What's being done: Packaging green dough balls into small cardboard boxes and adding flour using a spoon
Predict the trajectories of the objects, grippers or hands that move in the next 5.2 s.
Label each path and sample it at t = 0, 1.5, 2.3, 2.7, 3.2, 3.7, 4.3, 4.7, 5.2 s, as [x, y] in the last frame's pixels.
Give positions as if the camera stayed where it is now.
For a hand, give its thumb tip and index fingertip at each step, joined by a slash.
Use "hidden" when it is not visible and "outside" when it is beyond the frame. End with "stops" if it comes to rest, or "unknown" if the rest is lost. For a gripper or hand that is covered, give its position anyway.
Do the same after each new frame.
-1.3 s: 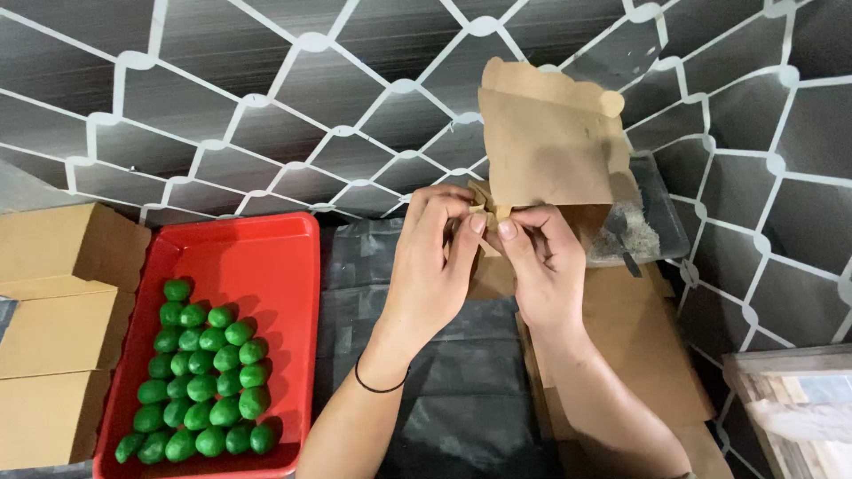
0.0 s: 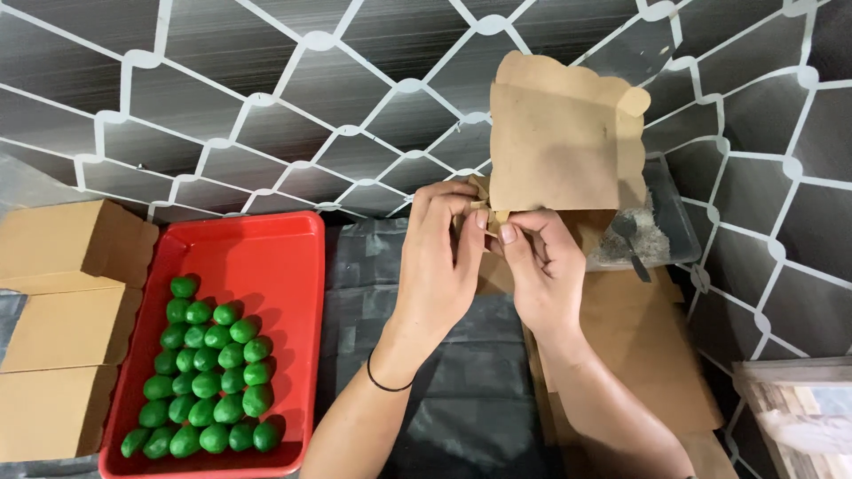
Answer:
brown cardboard box with scalloped lid: [559, 200] [562, 202] [543, 199] [502, 193] [515, 194] [466, 183] [474, 193] [459, 229] [450, 247]
left hand: [477, 214]/[475, 220] [505, 227]/[473, 232] [474, 219]/[465, 231] [403, 201]/[402, 213] [425, 194]/[411, 201] [393, 195]/[369, 152] [421, 230]/[406, 167] [405, 204]/[388, 162] [448, 195]/[431, 149]
right hand: [509, 222]/[504, 223] [508, 227]/[507, 232] [490, 224]/[487, 218] [594, 243]/[650, 198] [555, 215]/[580, 170] [538, 201]/[538, 192] [530, 182]/[525, 189] [532, 217]/[536, 183] [486, 189]/[487, 149]

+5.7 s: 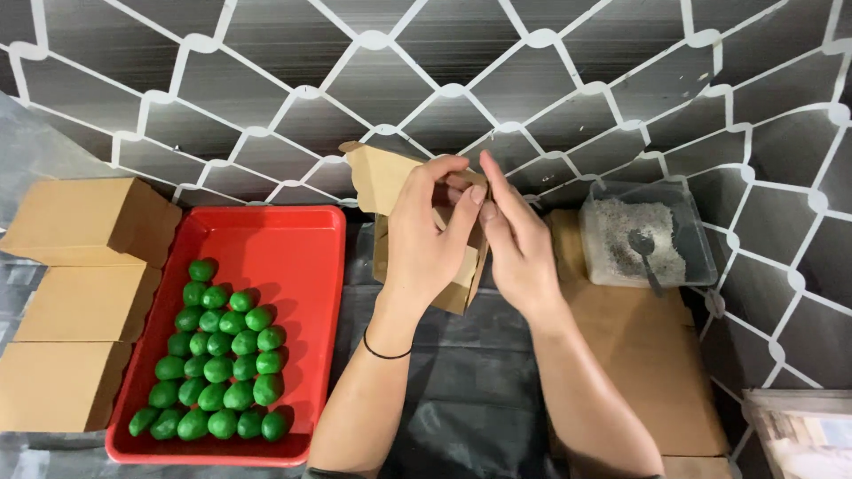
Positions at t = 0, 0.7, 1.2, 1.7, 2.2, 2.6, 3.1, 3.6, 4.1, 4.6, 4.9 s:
brown cardboard box with scalloped lid: [423, 229] [438, 212] [476, 219] [486, 212] [486, 213] [485, 222] [467, 209] [468, 206] [512, 222] [517, 230] [491, 223]
left hand: [478, 185]/[464, 157] [467, 176]/[462, 148] [477, 184]/[433, 145] [473, 184]/[460, 142] [475, 191]/[431, 153] [475, 188]/[446, 138] [491, 195]/[488, 146] [503, 211]/[511, 165] [412, 174]/[414, 146] [492, 220]/[473, 175] [475, 186]/[467, 171]
right hand: [484, 205]/[478, 159] [499, 183]/[502, 176] [508, 178]/[511, 173] [510, 181]/[516, 172] [504, 182]/[503, 179] [489, 192]/[503, 178] [514, 169]/[520, 158] [523, 171]/[525, 164] [612, 139]/[615, 129] [585, 142]/[613, 123] [509, 199]/[535, 134]

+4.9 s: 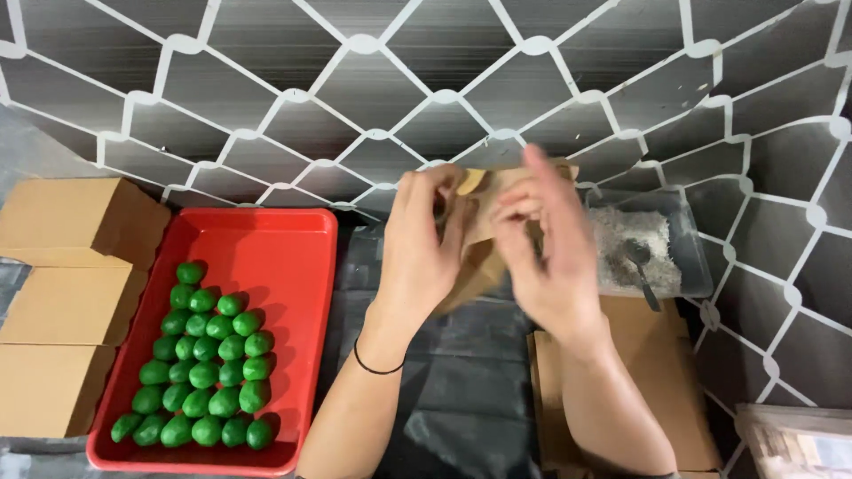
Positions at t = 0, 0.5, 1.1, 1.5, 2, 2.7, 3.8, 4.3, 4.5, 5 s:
brown cardboard box with scalloped lid: [482, 237] [482, 263] [475, 258] [471, 253] [482, 241] [482, 232] stops
left hand: [467, 199]/[459, 182] [476, 209]/[471, 202] [468, 201]/[463, 197] [457, 193]/[459, 194] [459, 191]/[461, 196] [470, 202]/[469, 201] [456, 205]/[443, 217] [445, 213]/[435, 222] [455, 220]/[443, 224] [435, 209]/[433, 216]
right hand: [501, 214]/[528, 148] [520, 195]/[539, 176] [494, 194]/[503, 180] [487, 201]/[493, 196] [486, 204]/[492, 199] [488, 198]/[489, 190] [473, 213]/[474, 206] [467, 209]/[465, 202] [474, 207]/[474, 198] [546, 200]/[542, 192]

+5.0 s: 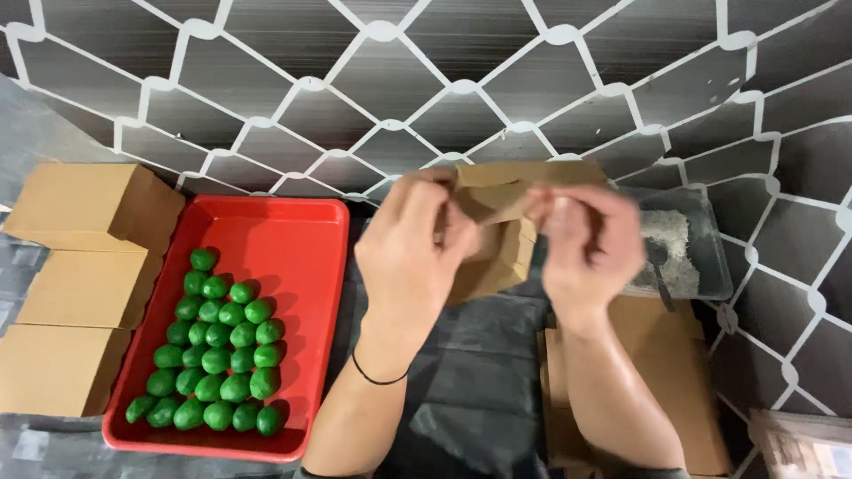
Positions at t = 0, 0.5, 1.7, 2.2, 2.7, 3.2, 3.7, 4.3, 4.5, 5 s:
brown cardboard box with scalloped lid: [495, 229] [485, 225] [491, 222] [497, 224] [523, 185] [522, 166] [505, 168] [509, 193] [498, 194] [431, 167]
left hand: [452, 202]/[450, 210] [419, 182]/[405, 179] [447, 177]/[408, 114] [409, 171]/[416, 122] [465, 211]/[449, 142] [431, 194]/[433, 123] [418, 183]/[431, 140] [446, 193]/[422, 177] [426, 191]/[379, 137] [371, 185]/[253, 117]
right hand: [567, 196]/[562, 188] [568, 180]/[573, 130] [557, 188]/[592, 126] [577, 210]/[627, 116] [597, 175]/[675, 112] [586, 176]/[633, 111] [618, 184]/[601, 140] [598, 202]/[629, 132] [581, 197]/[647, 102] [519, 200]/[526, 143]

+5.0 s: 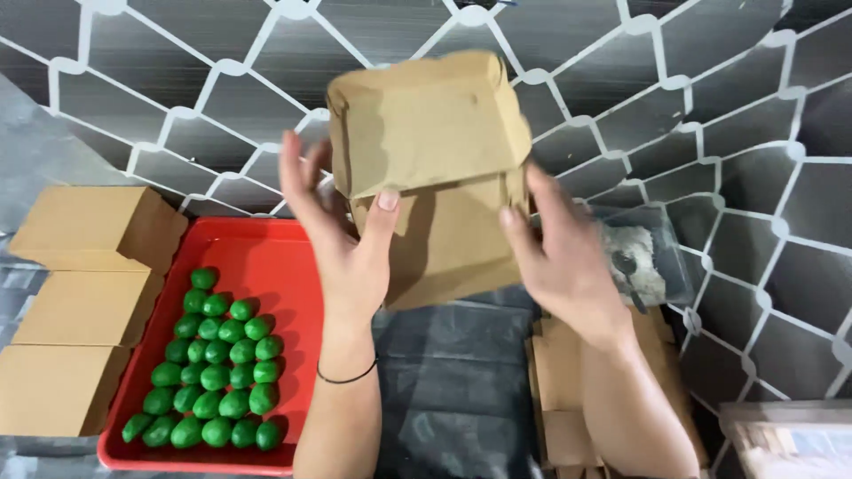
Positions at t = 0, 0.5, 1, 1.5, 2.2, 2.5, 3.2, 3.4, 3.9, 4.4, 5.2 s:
brown cardboard box with scalloped lid: [434, 184] [474, 286] [455, 284] [459, 271] [460, 255] stops
beige paper liner sheet: hidden outside outside outside outside outside outside outside outside outside [563, 343]
left hand: [390, 195]/[291, 140] [318, 201]/[246, 160] [284, 202]/[240, 171] [407, 203]/[395, 181] [469, 239]/[452, 197] [532, 330]/[554, 289] [412, 350]/[434, 332] [447, 345]/[458, 340] outside outside [582, 421]/[566, 369]
right hand: [510, 210]/[514, 163] [525, 309]/[521, 284] [479, 280]/[500, 244] [492, 271]/[515, 244] [513, 296]/[519, 262] [491, 343]/[495, 340] [545, 364]/[534, 319] [649, 407]/[645, 362] outside/[726, 472] outside/[746, 460] [546, 439]/[539, 396]

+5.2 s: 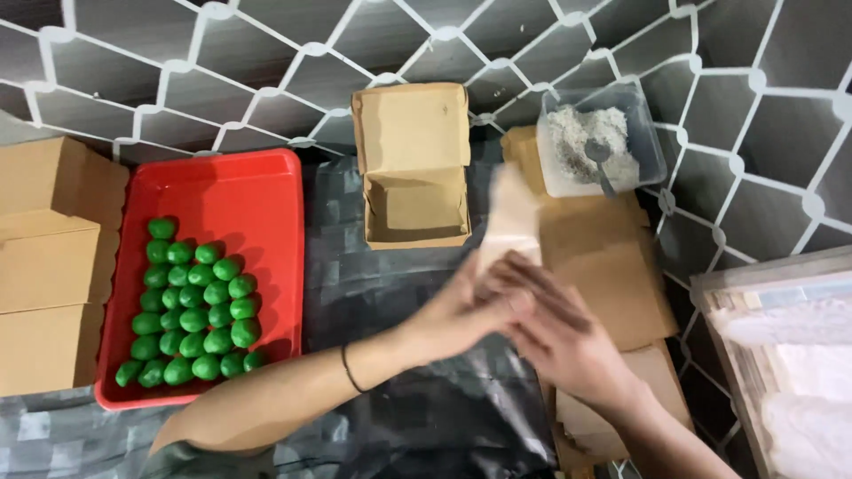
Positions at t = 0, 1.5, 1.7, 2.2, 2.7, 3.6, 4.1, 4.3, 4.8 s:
beige paper liner sheet: [511, 233] [522, 141] [535, 165] [576, 169] [536, 66] [447, 169] [409, 195] [408, 203] [410, 209]
left hand: [528, 303]/[522, 259] [532, 158]/[513, 155] [516, 140]/[507, 142] [569, 154]/[566, 109] [509, 64]/[493, 37] [394, 169]/[386, 147] [368, 203]/[365, 185] [370, 210]/[368, 186] [365, 195]/[361, 188]
right hand: [505, 326]/[494, 288] [525, 179]/[530, 192] [539, 204]/[545, 221] [578, 200]/[585, 226] [683, 131]/[733, 71] [498, 187]/[507, 194] [461, 179]/[465, 177] [460, 191]/[461, 185] [457, 199]/[459, 198]

